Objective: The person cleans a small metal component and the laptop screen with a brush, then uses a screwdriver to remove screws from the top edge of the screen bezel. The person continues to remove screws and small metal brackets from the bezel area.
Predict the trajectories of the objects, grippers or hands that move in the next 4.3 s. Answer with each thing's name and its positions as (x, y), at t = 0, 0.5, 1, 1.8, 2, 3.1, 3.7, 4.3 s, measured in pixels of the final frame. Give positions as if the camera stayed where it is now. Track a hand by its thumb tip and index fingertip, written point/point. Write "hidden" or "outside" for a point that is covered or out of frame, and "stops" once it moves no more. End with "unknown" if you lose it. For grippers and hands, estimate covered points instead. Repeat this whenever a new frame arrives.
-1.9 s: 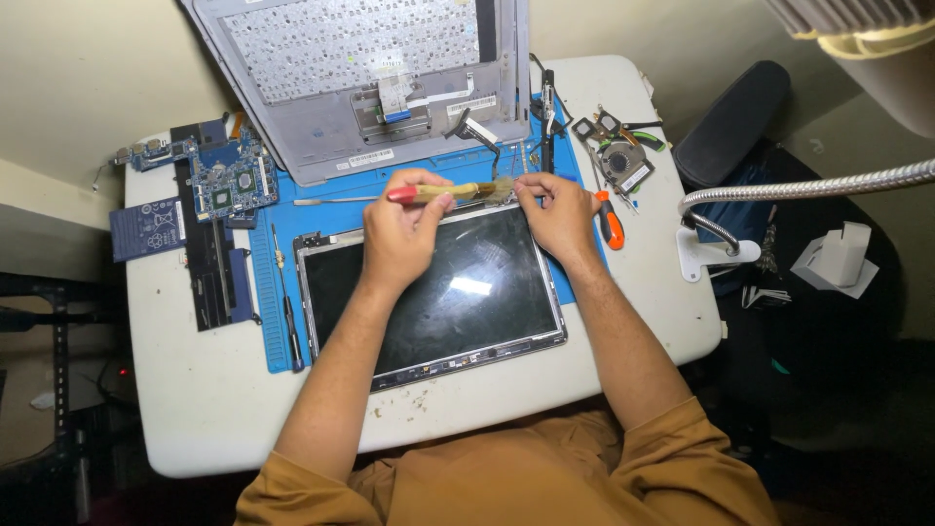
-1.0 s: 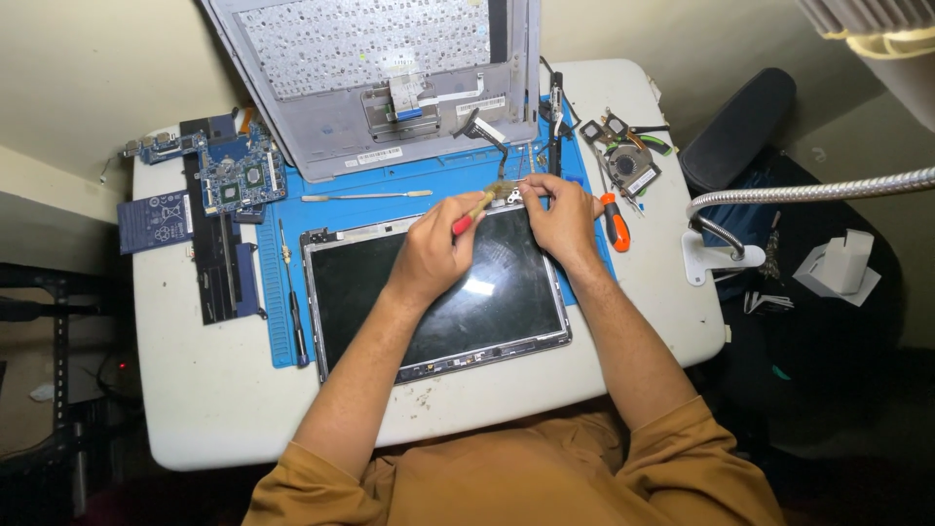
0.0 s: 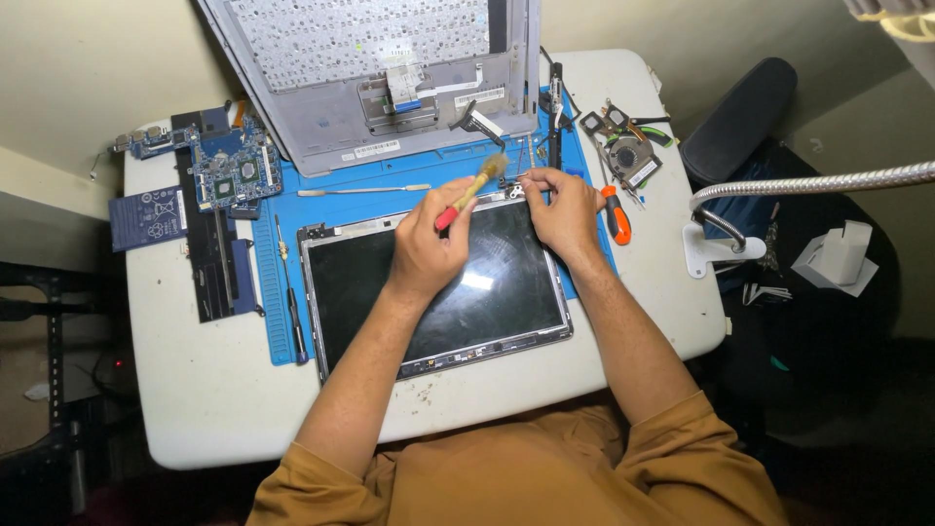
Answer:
wooden brush with red-tipped handle: (470, 193) (427, 181) (451, 180) (512, 149) (520, 154) (507, 163) (507, 158) (526, 155)
black display cable with white label: (494, 133) (493, 132) (467, 156) stops
left hand: (476, 197)/(468, 197) (429, 184)/(418, 188) (453, 183)/(438, 188) (519, 153)/(507, 147) (523, 152)/(511, 143) (510, 164)/(502, 150) (509, 153)/(500, 139) (530, 154)/(522, 140)
right hand: (526, 185)/(522, 178) (526, 186)/(520, 180) (491, 242)/(501, 199) (475, 261)/(507, 209) stops

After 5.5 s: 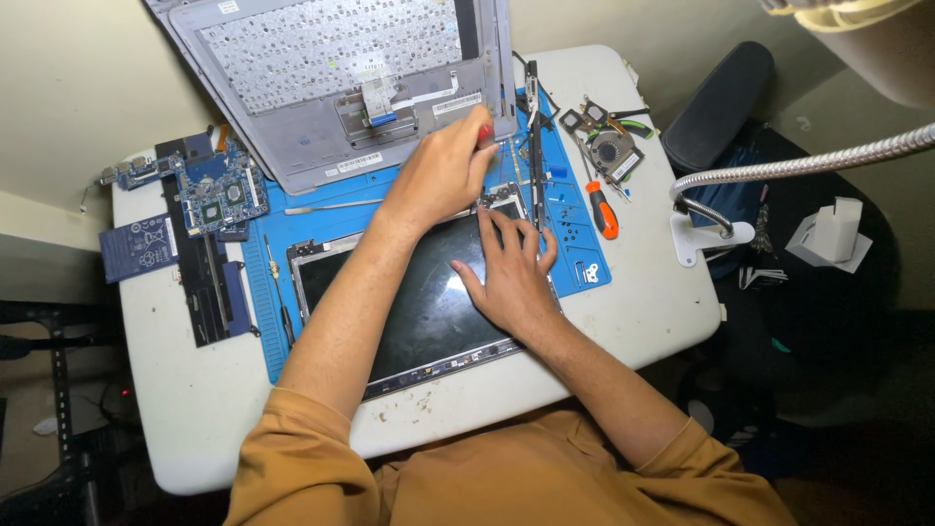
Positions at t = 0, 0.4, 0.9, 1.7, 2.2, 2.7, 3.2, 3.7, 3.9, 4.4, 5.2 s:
wooden brush with red-tipped handle: (484, 146) (475, 156) (462, 144) (491, 146) (500, 143) (499, 155) (509, 152) (515, 150) (516, 142) (513, 141) (509, 160)
left hand: (495, 149)/(486, 143) (483, 152)/(469, 142) (467, 134)/(453, 135) (501, 150)/(493, 143) (513, 154)/(505, 143) (505, 158)/(503, 134) (515, 161)/(521, 137) (524, 155)/(512, 145) (513, 157)/(526, 131) (513, 155)/(527, 120) (521, 161)/(507, 149)

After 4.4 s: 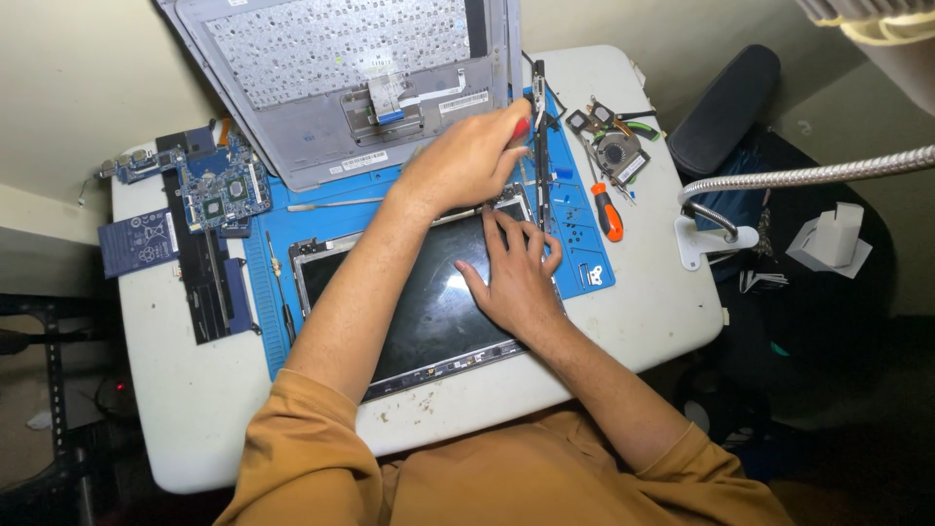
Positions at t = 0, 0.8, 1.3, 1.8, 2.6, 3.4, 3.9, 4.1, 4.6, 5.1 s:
wooden brush with red-tipped handle: (519, 137) (512, 156) (513, 156) (499, 145) (373, 212) (335, 270) (364, 251) (389, 258) (386, 267) (386, 267)
black display cable with white label: (476, 188) (476, 188) (476, 188) (476, 188) (476, 188) (436, 195) (440, 190) (442, 190) (432, 192) (481, 184)
left hand: (519, 152)/(533, 117) (526, 158)/(513, 146) (523, 156)/(511, 147) (508, 157)/(510, 130) (395, 197)/(381, 190) (353, 261)/(343, 264) (359, 243)/(324, 229) (382, 257)/(344, 246) (418, 241)/(398, 232) (483, 187)/(484, 178)
right hand: (460, 265)/(486, 212) (457, 263)/(483, 212) (457, 263)/(482, 212) (459, 264)/(483, 211) (473, 251)/(487, 204) (510, 199)/(508, 192) (515, 196)/(511, 186) (516, 192)/(512, 184) (509, 189)/(504, 184) (508, 182)/(503, 177)

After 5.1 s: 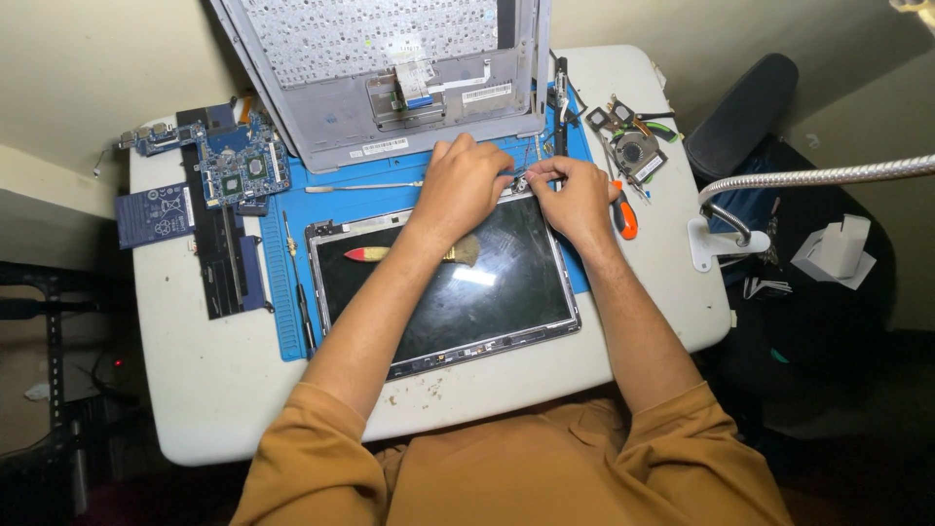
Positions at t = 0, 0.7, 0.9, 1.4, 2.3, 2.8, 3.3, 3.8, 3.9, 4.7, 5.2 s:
wooden brush with red-tipped handle: (409, 253) (409, 253) (409, 253) (409, 253) (409, 253) (409, 253) (410, 256) (410, 231) (415, 263) (443, 285) (443, 285)
black display cable with white label: (510, 178) (511, 177) (514, 179) (517, 181) (527, 186) (480, 156) (480, 156) (480, 156) (480, 156) (505, 171) (517, 173)
left hand: (506, 182)/(509, 173) (499, 170)/(495, 176) (498, 170)/(497, 177) (500, 168)/(498, 177) (511, 180)/(508, 176) (493, 177)/(486, 165) (386, 274)/(385, 256) (394, 200)/(400, 195) (417, 215)/(417, 195) (496, 173)/(498, 167) (515, 170)/(517, 165)
right hand: (532, 178)/(528, 173) (540, 197)/(527, 182) (532, 203)/(521, 190) (532, 200)/(522, 193) (540, 208)/(527, 202) (540, 218)/(518, 197) (532, 221)/(522, 196) (521, 226)/(520, 196) stops

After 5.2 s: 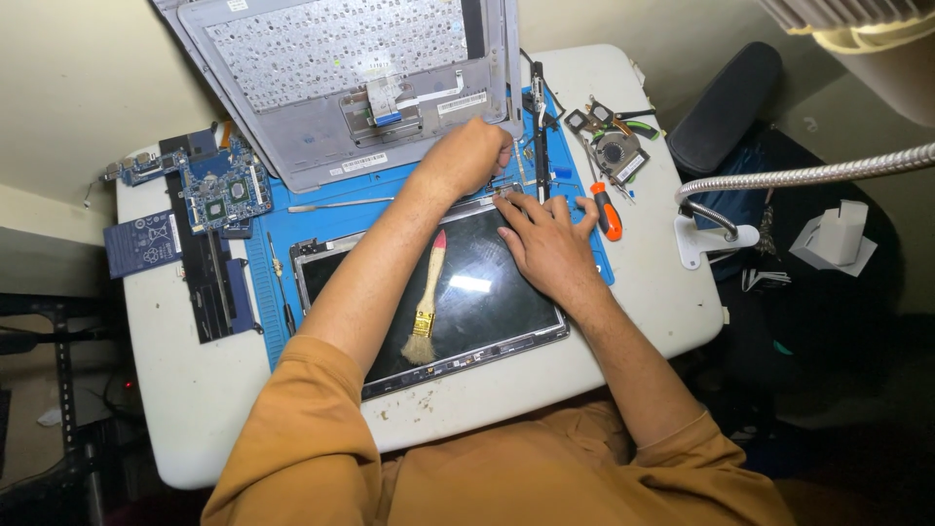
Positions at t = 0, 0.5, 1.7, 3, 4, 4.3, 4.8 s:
wooden brush with red-tipped handle: (430, 295) (430, 295) (430, 295) (430, 295) (430, 295) (430, 295) (396, 200)
black display cable with white label: (494, 180) (494, 182) (488, 189) (485, 229) (452, 224) (467, 230) (467, 230)
left hand: (497, 175)/(499, 171) (501, 169)/(504, 165) (477, 188)/(474, 180) (497, 243)/(492, 216) (423, 221)/(431, 213) (441, 322)/(411, 303) (436, 230)/(420, 186)

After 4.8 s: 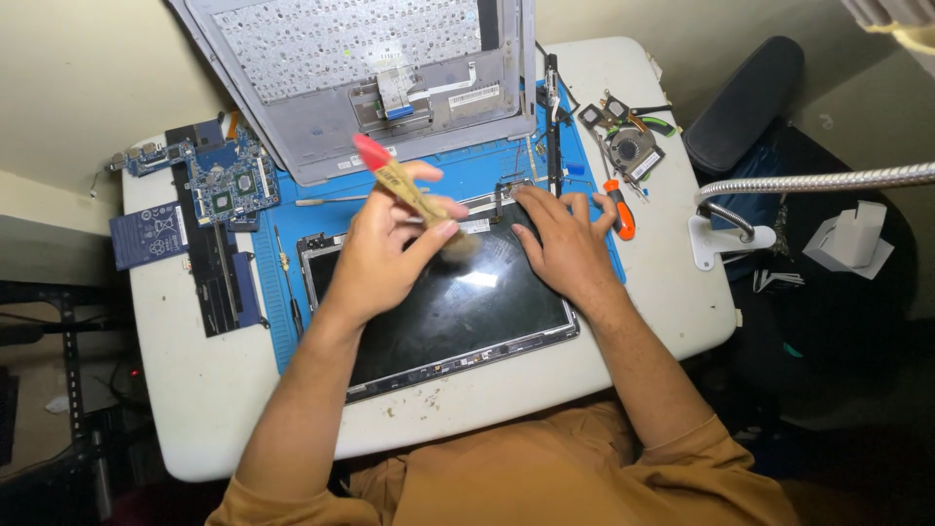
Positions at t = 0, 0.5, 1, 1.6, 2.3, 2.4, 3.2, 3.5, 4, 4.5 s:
wooden brush with red-tipped handle: (413, 196) (504, 169) (511, 163) (471, 146) (470, 141) (476, 135) (509, 173) (509, 160) (518, 166) (491, 165)
left hand: (455, 227)/(440, 182) (519, 179)/(519, 176) (523, 172)/(520, 165) (487, 150)/(483, 142) (490, 144)/(483, 145) (496, 142)/(492, 141) (516, 182)/(513, 175) (517, 179)/(504, 175) (535, 179)/(524, 176) (500, 173)/(489, 170)

